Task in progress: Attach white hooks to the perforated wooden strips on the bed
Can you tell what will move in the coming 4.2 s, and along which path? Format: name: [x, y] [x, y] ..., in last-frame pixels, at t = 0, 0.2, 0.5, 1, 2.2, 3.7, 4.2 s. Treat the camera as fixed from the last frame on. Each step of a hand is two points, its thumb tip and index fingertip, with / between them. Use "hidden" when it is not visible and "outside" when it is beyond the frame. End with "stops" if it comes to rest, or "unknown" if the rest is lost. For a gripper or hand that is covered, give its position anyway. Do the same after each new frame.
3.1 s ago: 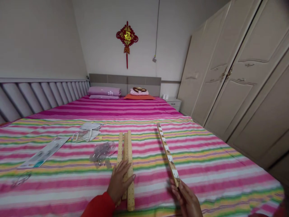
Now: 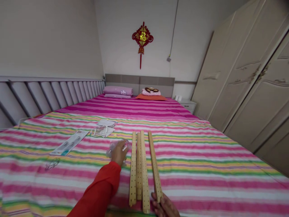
perforated wooden strip: [133, 166] [133, 166] [134, 159] [134, 161] [132, 160] [133, 159] [135, 166]
left hand: [127, 147]/[128, 141] [136, 159]/[139, 154] [149, 174]/[147, 163] [148, 180]/[152, 165] [132, 175]/[133, 166] [138, 181]/[142, 172] [150, 207]/[151, 186]

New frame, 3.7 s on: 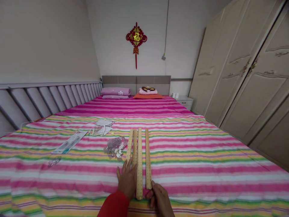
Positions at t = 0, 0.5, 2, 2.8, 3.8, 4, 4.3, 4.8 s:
small white hook: hidden hidden hidden [117, 156] [142, 172] [145, 173] [145, 174] [146, 176]
left hand: [133, 172]/[138, 165] [139, 189]/[142, 173] [117, 156]/[118, 156] [117, 157]/[119, 155] [143, 175]/[141, 170] [146, 178]/[144, 173] [146, 175]/[144, 175] [149, 173]/[146, 173]
right hand: [153, 181]/[149, 193] [177, 190]/[169, 181] [165, 162]/[165, 181] [149, 170]/[148, 185] [143, 174]/[143, 169] [146, 176]/[146, 171] [147, 181]/[146, 177] [153, 174]/[155, 181]

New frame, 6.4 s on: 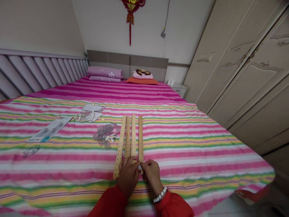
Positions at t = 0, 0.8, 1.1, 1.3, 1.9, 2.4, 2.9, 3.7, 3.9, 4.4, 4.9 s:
small white hook: hidden hidden hidden hidden hidden [101, 132] [130, 148] [142, 152] stops
left hand: [135, 167]/[141, 164] [138, 174]/[142, 164] [140, 176]/[144, 164] [131, 163]/[136, 156] [112, 135]/[113, 136] [104, 131]/[103, 132] [130, 146]/[129, 145] [141, 151]/[142, 149] [140, 151]/[142, 148] [139, 154]/[143, 149] [139, 155]/[144, 152]
right hand: [140, 161]/[144, 167] [141, 161]/[146, 167] [143, 161]/[146, 168] [146, 162]/[147, 170] [152, 161]/[151, 166] [148, 160]/[148, 166] [144, 155]/[143, 157] [143, 149]/[144, 150] stops

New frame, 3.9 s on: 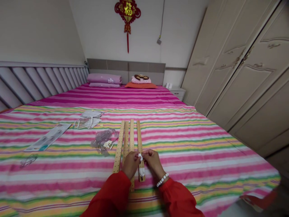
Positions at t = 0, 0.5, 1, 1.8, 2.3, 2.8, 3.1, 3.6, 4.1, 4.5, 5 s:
small white hook: hidden hidden hidden hidden hidden hidden [121, 151] [122, 149] [127, 150] [133, 151] [135, 151]
small white hook: hidden hidden hidden hidden hidden [112, 148] [117, 149] [118, 148] [113, 148] [113, 147] [114, 145]
left hand: [139, 157]/[141, 153] [138, 160]/[142, 155] [138, 161]/[143, 157] [139, 160]/[143, 157] [111, 148]/[112, 146] [111, 148]/[110, 148] [116, 150]/[115, 149] [117, 150]/[119, 146] [112, 148]/[110, 148] [117, 150]/[119, 147] [137, 151]/[136, 151]
right hand: [142, 154]/[143, 155] [142, 154]/[143, 155] [142, 154]/[144, 154] [143, 154]/[145, 156] [144, 150]/[146, 157] [145, 151]/[146, 157] [145, 150]/[146, 155] [122, 156]/[126, 152] [126, 153]/[129, 152] [133, 152]/[135, 153] [138, 149]/[139, 150]

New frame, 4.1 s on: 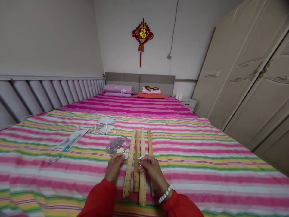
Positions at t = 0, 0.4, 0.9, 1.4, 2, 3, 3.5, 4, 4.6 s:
perforated wooden strip: [150, 152] [150, 152] [150, 152] [150, 152] [150, 152] [150, 152] [156, 158] [155, 162] [154, 166]
small white hook: [141, 159] [147, 160] [148, 160] [152, 154] [152, 157] [152, 158] [152, 159] [152, 159] [152, 163]
left hand: [126, 155]/[123, 155] [131, 157]/[132, 154] [150, 161]/[149, 161] [154, 154]/[152, 154] [150, 156]/[152, 157] [150, 159]/[153, 157] [150, 160]/[152, 157] [150, 160]/[152, 159] [129, 154]/[135, 149]
right hand: [140, 162]/[142, 161] [146, 162]/[147, 163] [152, 159]/[152, 160] [153, 152]/[155, 155] [153, 154]/[155, 157] [153, 155]/[156, 156] [152, 156]/[154, 157] [153, 156]/[155, 160] [155, 157]/[157, 164]

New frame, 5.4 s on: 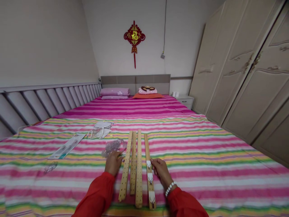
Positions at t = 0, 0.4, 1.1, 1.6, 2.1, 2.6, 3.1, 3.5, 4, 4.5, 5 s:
small white hook: [123, 158] [124, 150] [148, 152] [148, 153] [148, 153] [148, 154] [148, 155] [148, 154] [148, 157] [148, 160] [148, 160]
left hand: [120, 156]/[123, 154] [124, 151]/[124, 150] [148, 151]/[146, 150] [146, 151]/[147, 151] [145, 152]/[148, 151] [146, 155]/[149, 156] [147, 156]/[148, 154] [146, 155]/[149, 152] [145, 160]/[149, 158] unknown
right hand: [151, 158]/[153, 163] [152, 158]/[153, 163] [150, 151]/[150, 152] [150, 151]/[151, 153] [149, 151]/[151, 153] [148, 151]/[150, 154] [148, 153]/[151, 156] [150, 151]/[151, 157] [149, 154]/[152, 162] [150, 158]/[152, 166] [150, 158]/[151, 165]

